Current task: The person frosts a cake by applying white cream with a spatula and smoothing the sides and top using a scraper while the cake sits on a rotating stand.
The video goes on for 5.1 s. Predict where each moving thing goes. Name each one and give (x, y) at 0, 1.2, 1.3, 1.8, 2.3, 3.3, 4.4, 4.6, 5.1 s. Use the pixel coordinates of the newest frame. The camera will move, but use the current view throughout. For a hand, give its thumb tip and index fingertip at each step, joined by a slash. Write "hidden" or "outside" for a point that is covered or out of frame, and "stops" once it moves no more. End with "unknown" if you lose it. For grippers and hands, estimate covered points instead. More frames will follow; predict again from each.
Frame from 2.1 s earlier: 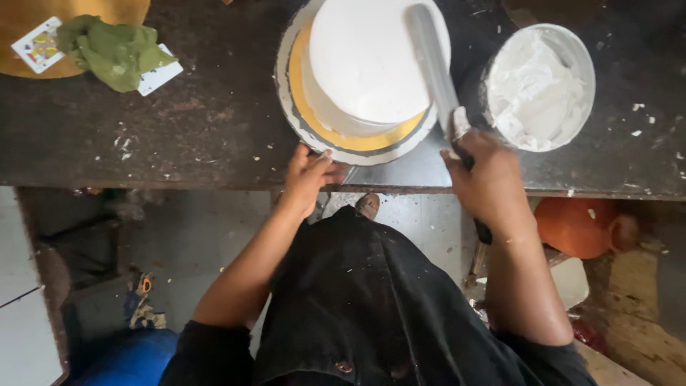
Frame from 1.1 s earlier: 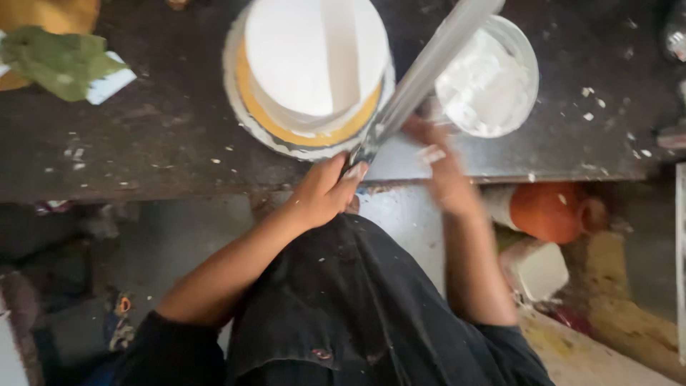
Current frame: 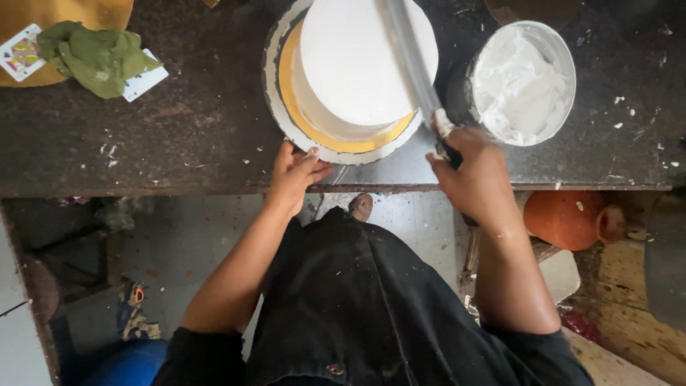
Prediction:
long metal icing spatula: (431, 105) (488, 91) (502, 88) (463, 80) (413, 87) (447, 94) (393, 122) (346, 135) (493, 126)
white frosted cake on turntable: (356, 73) (335, 67) (335, 67) (358, 63) (357, 61) (328, 60) (351, 60) (332, 67) (332, 67)
left hand: (316, 152)/(309, 141) (408, 199)/(403, 179) (383, 184)/(379, 176) (302, 129)/(299, 123) (305, 132)/(298, 119) (398, 171)/(392, 167) (311, 145)/(307, 137) (351, 200)/(360, 185) (389, 193)/(380, 187)
right hand: (432, 156)/(443, 140) (428, 155)/(458, 114) (451, 143)/(464, 127) (464, 122)/(480, 124) (421, 128)/(428, 120) (431, 162)/(442, 125) (416, 166)/(414, 135) (393, 216)/(370, 172) (552, 123)/(555, 102)

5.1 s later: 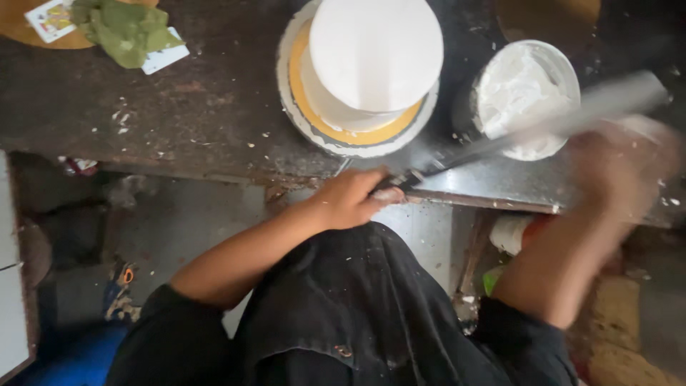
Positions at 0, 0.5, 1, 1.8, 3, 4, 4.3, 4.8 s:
long metal icing spatula: (504, 143) (499, 109) (472, 114) (342, 143) (487, 106) (463, 109) (466, 113) (449, 112)
left hand: (397, 198)/(388, 192) (269, 86)/(238, 61) (284, 116)/(293, 112) (312, 152)/(328, 161) (270, 88)/(245, 70) (285, 112)/(291, 108) (306, 137)/(316, 136) (288, 121)/(294, 116)
right hand: (555, 149)/(559, 130) (465, 160)/(481, 142) (462, 165)/(473, 153) (392, 206)/(379, 177) (478, 150)/(493, 146) (465, 155)/(477, 152) (466, 156)/(473, 138) (451, 151)/(461, 145)

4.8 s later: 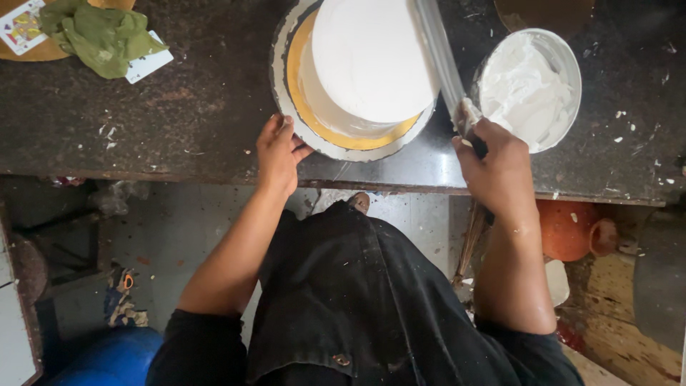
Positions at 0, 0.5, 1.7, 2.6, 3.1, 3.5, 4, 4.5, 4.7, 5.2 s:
long metal icing spatula: (454, 102) (368, 136) (221, 104) (305, 93) stops
white frosted cake on turntable: (364, 71) (348, 57) (348, 57) (348, 57) (348, 57) (348, 57) (348, 57) (348, 57) (348, 57) (349, 68)
clubs playing card used as scraper: (150, 61) (150, 61) (150, 61) (201, 72) (190, 85) (196, 87) (194, 92) (239, 136) (317, 161) (446, 99)
crumpled green cloth: (101, 38) (101, 38) (101, 38) (93, 90) (106, 111) (116, 110) (161, 119) (183, 78) (60, 55) (60, 55)
left hand: (288, 116)/(294, 110) (320, 163)/(320, 152) (214, 143)/(225, 152) (47, 61)/(42, 56) (70, 85)/(58, 80) (91, 91)/(62, 79) (153, 112)/(118, 96) (214, 95)/(192, 52) (257, 47)/(261, 34) (277, 5)/(284, 13)
right hand: (458, 142)/(468, 136) (401, 185)/(395, 178) (407, 175)/(425, 152) (159, 78)/(142, 26) (171, 93)/(174, 58) (186, 93)/(191, 65) (203, 108)/(197, 90) (267, 155)/(260, 146) (354, 173)/(343, 158) (464, 106)/(470, 80)

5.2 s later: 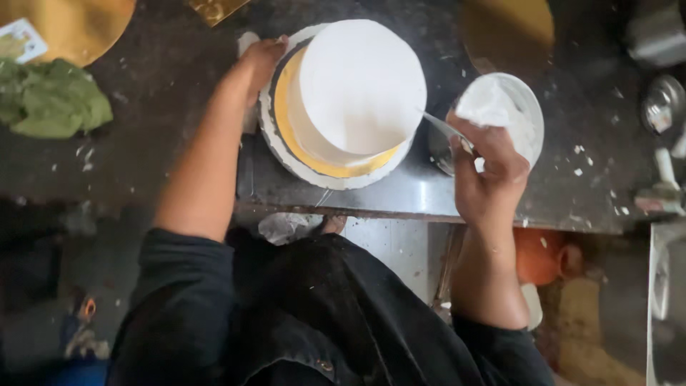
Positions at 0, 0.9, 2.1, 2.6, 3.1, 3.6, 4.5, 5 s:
white frosted cake on turntable: (349, 99) (364, 82) (358, 85) stops
clubs playing card used as scraper: (445, 129) (404, 88) (403, 99) (402, 102) (403, 105) (404, 106) (408, 113) (406, 115)
left hand: (283, 41)/(289, 48) (281, 164)/(288, 159) (279, 164)/(290, 159) (262, 108)/(263, 106) (273, 50)/(266, 39) (326, 196)/(333, 188) (291, 135)/(297, 137) (325, 183)/(330, 181)
right hand: (460, 138)/(466, 114) (416, 115)/(407, 83) (415, 124)/(404, 98) (416, 131)/(404, 102) (415, 134)/(405, 106) (417, 139)/(404, 108) (417, 143)/(408, 115) (417, 145)/(406, 117)

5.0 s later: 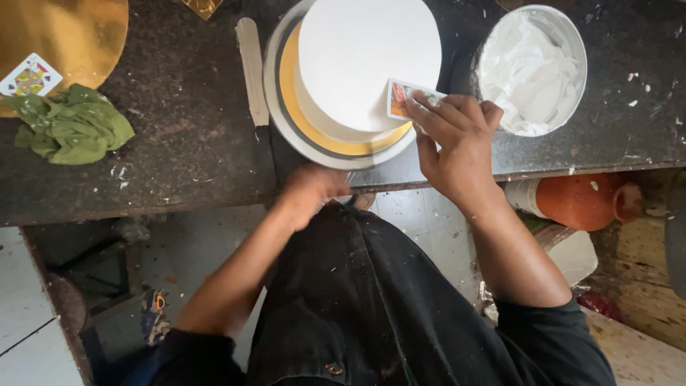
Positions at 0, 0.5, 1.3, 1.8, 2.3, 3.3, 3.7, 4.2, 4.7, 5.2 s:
clubs playing card used as scraper: (408, 102) (468, 121) (430, 49) (392, 74) (390, 80) (393, 91) (399, 113) (451, 117) (444, 93) (442, 97)
left hand: (335, 176)/(340, 172) (270, 106)/(289, 105) (273, 40)/(279, 47) (306, 163)/(308, 146) (308, 165)/(310, 150) (274, 145)/(293, 135) (264, 140)/(285, 128) (257, 135)/(280, 125) stops
right hand: (426, 129)/(409, 102) (488, 145)/(482, 130) (453, 75)/(439, 47) (415, 101)/(397, 71) (410, 108)/(395, 78) (414, 121)/(399, 89) (421, 143)/(404, 112) (467, 144)/(460, 115) (456, 126)/(450, 93) (454, 130)/(446, 96)

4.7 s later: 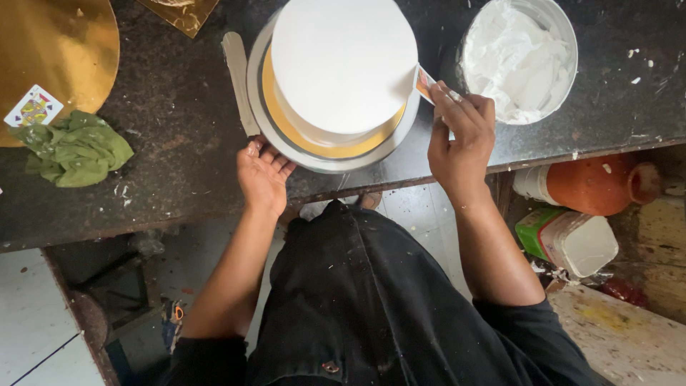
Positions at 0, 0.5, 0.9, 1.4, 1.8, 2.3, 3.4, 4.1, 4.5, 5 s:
clubs playing card used as scraper: (429, 87) (428, 90) (425, 92) (423, 96) (430, 127) (466, 150) (449, 90) (390, 134) stops
left hand: (249, 145)/(270, 133) (250, 145)/(271, 133) (251, 148)/(274, 136) (252, 149)/(275, 137) (249, 143)/(272, 133) (256, 152)/(282, 140) (248, 60)/(255, 57) (227, 120)/(229, 116) (231, 113)/(234, 108) (323, 168)/(330, 174)
right hand: (445, 119)/(434, 85) (445, 123)/(431, 89) (441, 123)/(426, 92) (434, 125)/(420, 96) (446, 147)/(437, 123) (475, 171)/(467, 150) (452, 103)/(449, 99) (394, 152)/(393, 144) (390, 151)/(391, 143) (395, 146)/(394, 135)

